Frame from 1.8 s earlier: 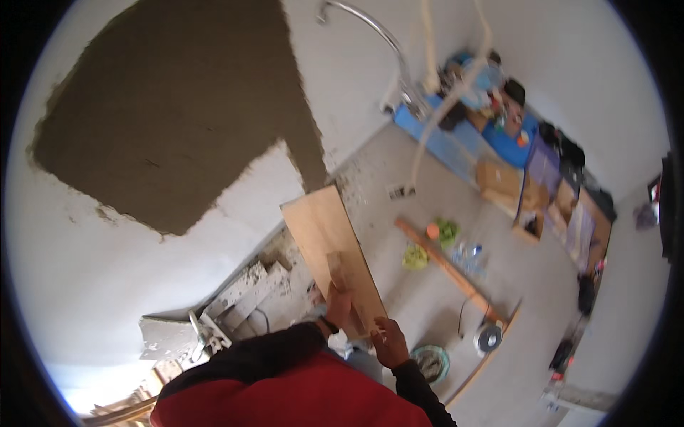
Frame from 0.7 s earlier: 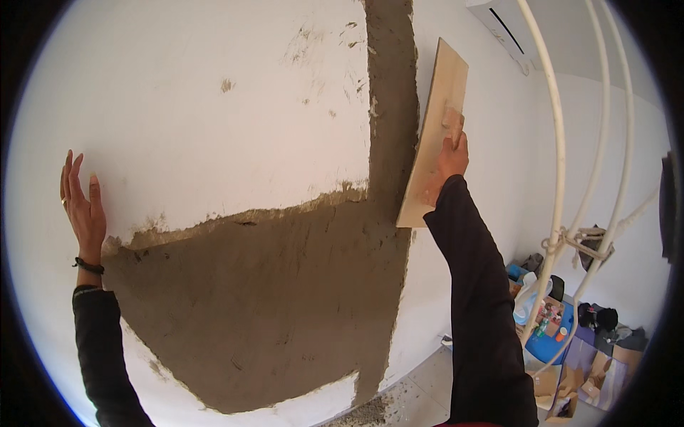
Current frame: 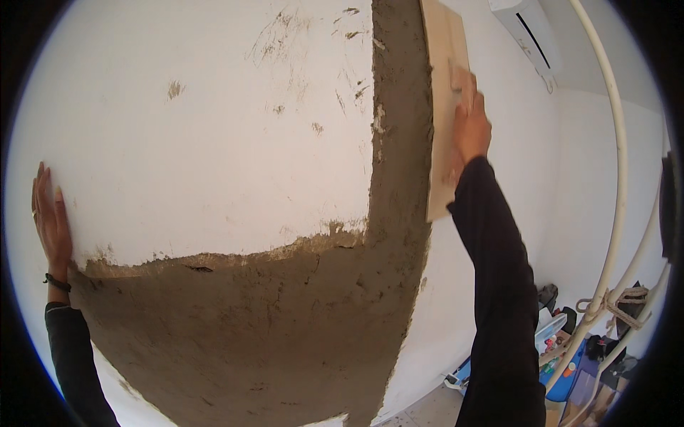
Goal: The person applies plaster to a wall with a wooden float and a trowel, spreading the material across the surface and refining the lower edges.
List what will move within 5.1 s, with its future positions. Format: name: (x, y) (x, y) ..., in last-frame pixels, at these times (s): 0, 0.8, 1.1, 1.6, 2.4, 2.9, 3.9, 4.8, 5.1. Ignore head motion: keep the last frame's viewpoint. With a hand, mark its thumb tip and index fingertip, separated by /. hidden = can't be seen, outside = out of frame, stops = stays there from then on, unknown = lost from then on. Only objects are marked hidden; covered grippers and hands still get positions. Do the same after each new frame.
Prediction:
wooden plastering float: (448, 107) (440, 65) (439, 42) (430, 52) (435, 34) (438, 46) (439, 71) (411, 98) (413, 59)
right hand: (462, 104)/(474, 95) (457, 56)/(466, 50) (453, 33)/(463, 30) (447, 46)/(456, 37) (449, 30)/(459, 16) (455, 42)/(464, 31) (451, 60)/(467, 46) (431, 91)/(442, 69) (415, 32)/(429, 7)

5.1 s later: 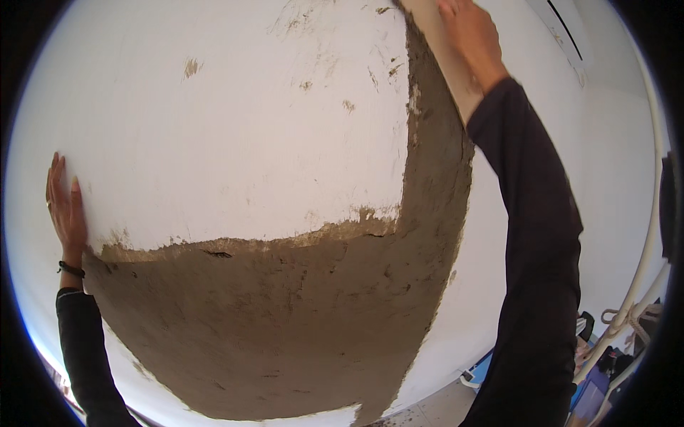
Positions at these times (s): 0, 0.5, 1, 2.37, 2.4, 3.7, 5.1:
wooden plastering float: (446, 37) (430, 55) (322, 83) (329, 98) (316, 86) (359, 121) (398, 96)
right hand: (446, 8)/outside (454, 69)/(470, 38) (328, 92)/(359, 67) (324, 61)/(362, 53) (309, 67)/(347, 55) (350, 96)/(382, 95) (430, 56)/(447, 73)

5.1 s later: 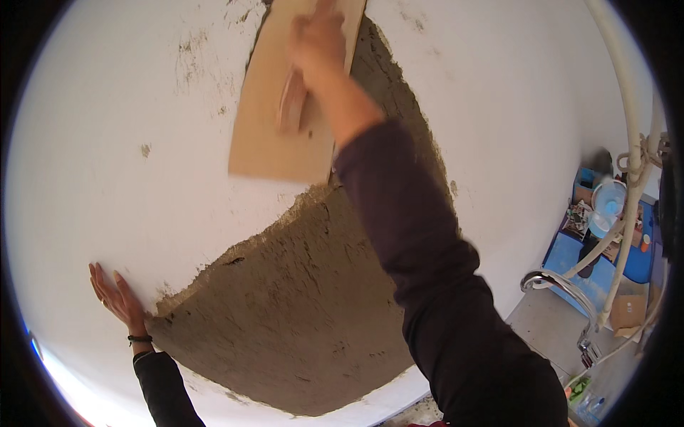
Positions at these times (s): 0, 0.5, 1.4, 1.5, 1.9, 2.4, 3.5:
wooden plastering float: (299, 69) (318, 97) (354, 217) (357, 207) (363, 188) (338, 141) (364, 178)
right hand: (299, 23)/(330, 23) (336, 42)/(362, 49) (350, 255)/(377, 227) (351, 252)/(381, 219) (357, 216)/(389, 189) (329, 119)/(356, 99) (361, 165)/(391, 140)

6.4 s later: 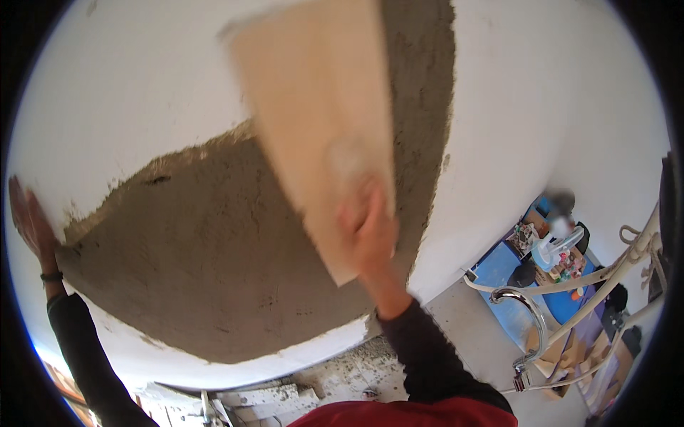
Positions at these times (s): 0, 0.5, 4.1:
wooden plastering float: (326, 133) (414, 111) (376, 170)
right hand: (349, 208)/(373, 180) (423, 145)/(448, 125) (383, 230)/(404, 213)

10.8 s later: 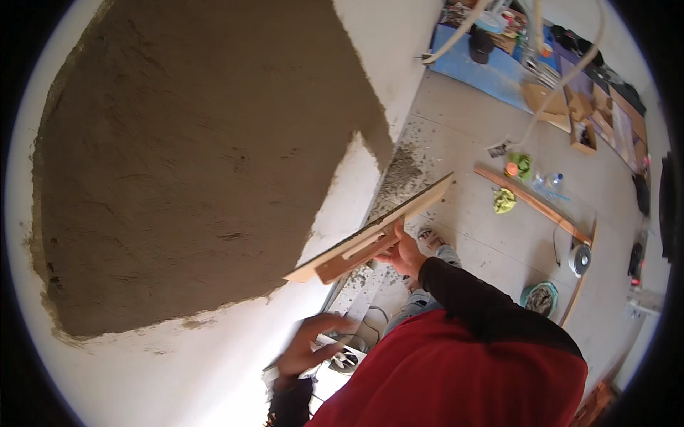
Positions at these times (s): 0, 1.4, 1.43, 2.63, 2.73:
wooden plastering float: (369, 232) (563, 296) (568, 298) (578, 308) (578, 309)
metal trowel with wooden handle: hidden (534, 319) (534, 319) (577, 313) (569, 312)
left hand: (325, 352)/(334, 338) (557, 307)/(558, 295) (560, 312)/(563, 299) (573, 314)/(573, 309) (569, 318)/(572, 312)
right hand: (395, 224)/(378, 230) (530, 323)/(523, 329) (529, 321)/(522, 328) (562, 332)/(561, 333) (555, 328)/(554, 330)

